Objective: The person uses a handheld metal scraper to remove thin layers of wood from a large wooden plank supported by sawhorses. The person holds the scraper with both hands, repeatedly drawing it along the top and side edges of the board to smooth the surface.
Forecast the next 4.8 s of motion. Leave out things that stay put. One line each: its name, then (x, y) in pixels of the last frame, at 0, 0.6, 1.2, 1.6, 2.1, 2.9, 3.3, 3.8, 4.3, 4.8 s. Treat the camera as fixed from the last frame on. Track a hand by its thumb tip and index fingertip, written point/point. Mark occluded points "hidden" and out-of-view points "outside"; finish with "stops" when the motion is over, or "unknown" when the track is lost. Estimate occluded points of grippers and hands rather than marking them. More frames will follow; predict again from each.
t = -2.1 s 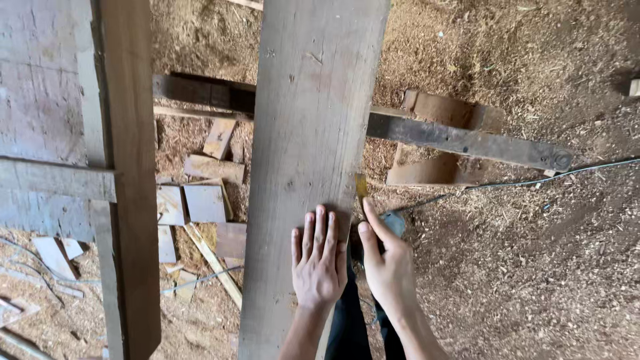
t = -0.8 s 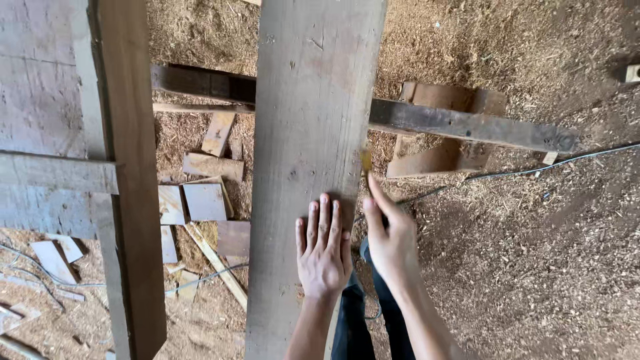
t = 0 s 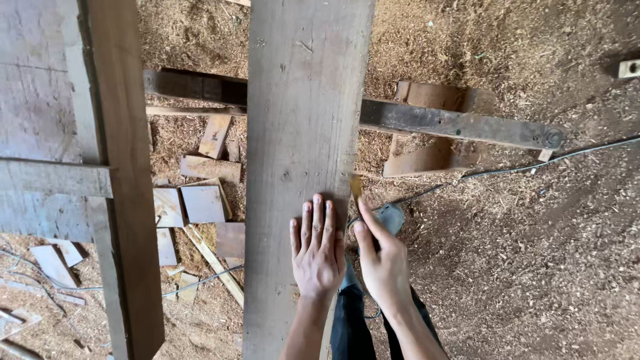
metal scraper with yellowish blade: (357, 194) (357, 176) (355, 194) (355, 216) (353, 254) (346, 255) (348, 256) (342, 303) (338, 294) (337, 322)
left hand: (338, 232)/(327, 202) (334, 231)/(325, 201) (339, 234)/(333, 204) (345, 232)/(330, 198) (335, 242)/(326, 212) (334, 269)/(325, 241) (332, 283)/(321, 254) (331, 298)/(322, 271) (327, 314)/(317, 286) (328, 312)/(320, 286)
right hand: (362, 214)/(364, 189) (358, 226)/(363, 205) (355, 231)/(358, 204) (356, 254)/(358, 229) (357, 280)/(359, 254) (348, 294)/(352, 267) (345, 300)/(350, 271) (343, 326)/(349, 296) (336, 339)/(344, 309) (336, 350)/(342, 321)

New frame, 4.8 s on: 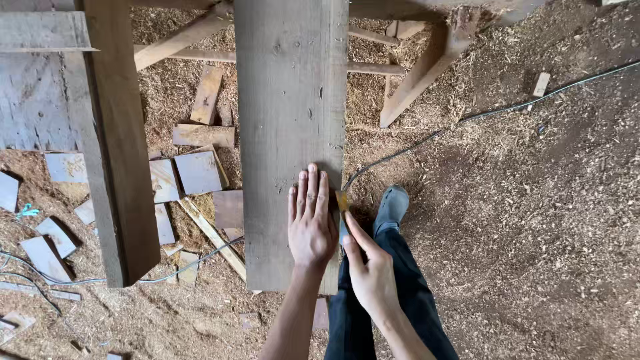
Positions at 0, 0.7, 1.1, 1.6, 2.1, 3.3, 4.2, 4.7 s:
metal scraper with yellowish blade: (344, 208) (344, 214) (342, 228) (341, 227) (340, 244) (341, 284) (340, 278) (342, 285)
left hand: (333, 200)/(322, 171) (331, 203)/(321, 172) (327, 204)/(320, 172) (324, 216)/(316, 186) (325, 231)/(317, 202) (323, 254)/(320, 226) stops
right hand: (346, 233)/(349, 211) (345, 238)/(349, 216) (346, 247)/(349, 226) (342, 261)/(346, 239) (345, 277)/(347, 254) (344, 318)/(348, 292) (343, 317)/(347, 292) (343, 309)/(345, 283)

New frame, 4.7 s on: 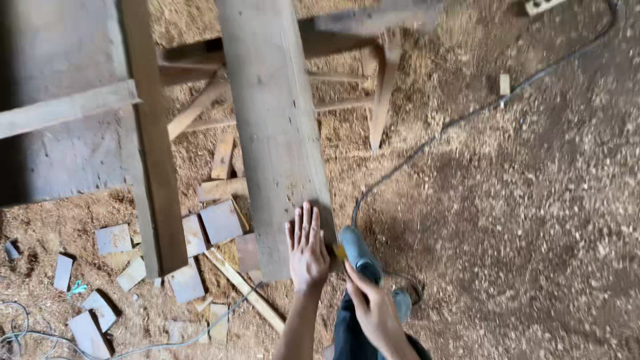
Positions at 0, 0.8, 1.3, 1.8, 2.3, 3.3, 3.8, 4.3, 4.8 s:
metal scraper with yellowish blade: (342, 257) (340, 242) (345, 256) (339, 230) (335, 218) (341, 254) (343, 248) (338, 235) (339, 229)
right hand: (346, 278)/(346, 257) (351, 275)/(352, 257) (347, 272)/(347, 251) (344, 259)/(346, 239) (339, 246)/(341, 226) (349, 284)/(350, 263) (343, 270)/(344, 250) (344, 257)/(345, 241) (345, 247)/(344, 231)

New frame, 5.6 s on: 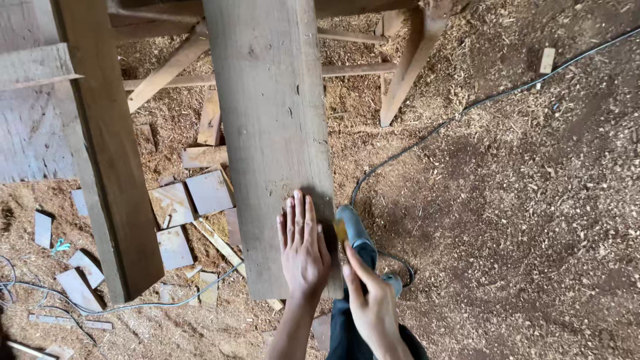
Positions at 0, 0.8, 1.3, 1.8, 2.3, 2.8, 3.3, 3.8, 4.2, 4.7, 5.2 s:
metal scraper with yellowish blade: (342, 236) (331, 179) (331, 172) (336, 166) (330, 118) (321, 70) (323, 48) (319, 21) (317, 13) outside (322, 34)
left hand: (318, 229)/(305, 199) (314, 207)/(299, 178) (316, 173)/(299, 141) (313, 157)/(298, 126) (308, 127)/(292, 97) (312, 82)/(287, 49) (309, 75)/(291, 46) (302, 73)/(290, 44) (310, 31)/outside (306, 16)/outside (310, 33)/outside
right hand: (345, 262)/(348, 237) (340, 223)/(343, 200) (335, 200)/(338, 180) (338, 183)/(341, 164) (334, 146)/(339, 131) (325, 97)/(328, 77) (329, 66)/(333, 55) (325, 45)/(329, 37) (322, 24)/(325, 14) (322, 29)/(324, 19) (326, 48)/(329, 35)

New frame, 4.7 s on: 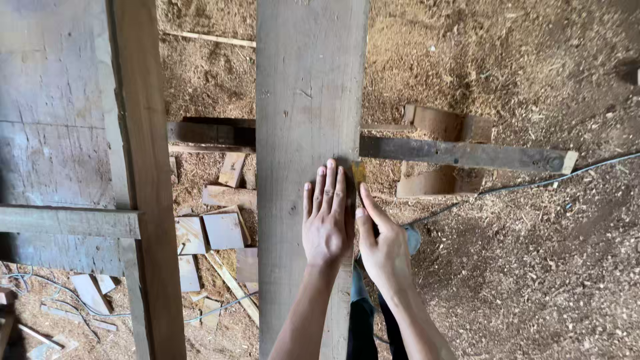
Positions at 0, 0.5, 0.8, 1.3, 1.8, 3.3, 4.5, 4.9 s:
metal scraper with yellowish blade: (359, 180) (361, 220) (359, 225) (355, 246) (353, 256) (359, 197) (352, 212) (357, 189)
left hand: (349, 202)/(335, 170) (350, 217)/(340, 185) (347, 236)/(333, 206) (349, 242)/(335, 209) (343, 253)/(331, 224) (341, 252)/(333, 219) (342, 238)/(330, 205) (340, 239)/(331, 208)
right hand: (362, 224)/(365, 200) (363, 242)/(367, 216) (359, 245)/(361, 217) (359, 279)/(363, 253) (355, 279)/(361, 252) (359, 234)/(364, 209) (352, 234)/(359, 207) (356, 223)/(362, 193)

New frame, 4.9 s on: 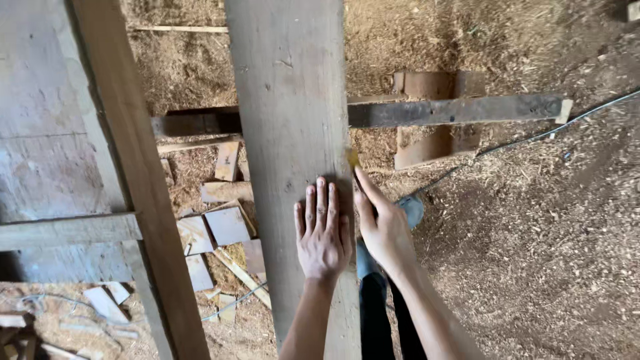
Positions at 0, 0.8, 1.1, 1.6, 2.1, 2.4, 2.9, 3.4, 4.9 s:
metal scraper with yellowish blade: (354, 165) (352, 172) (354, 169) (355, 167) (355, 169) (352, 158) (354, 161) (357, 169) (360, 197)
left hand: (343, 219)/(330, 188) (344, 223)/(330, 193) (344, 223)/(331, 194) (341, 209)/(334, 180) (341, 207)/(331, 172) stops
right hand: (357, 199)/(360, 168) (359, 211)/(360, 181) (360, 209)/(361, 181) (355, 195)/(358, 166) (360, 207)/(363, 178) (357, 191)/(358, 162) (362, 197)/(363, 173) (365, 201)/(364, 199) (365, 213)/(365, 217)

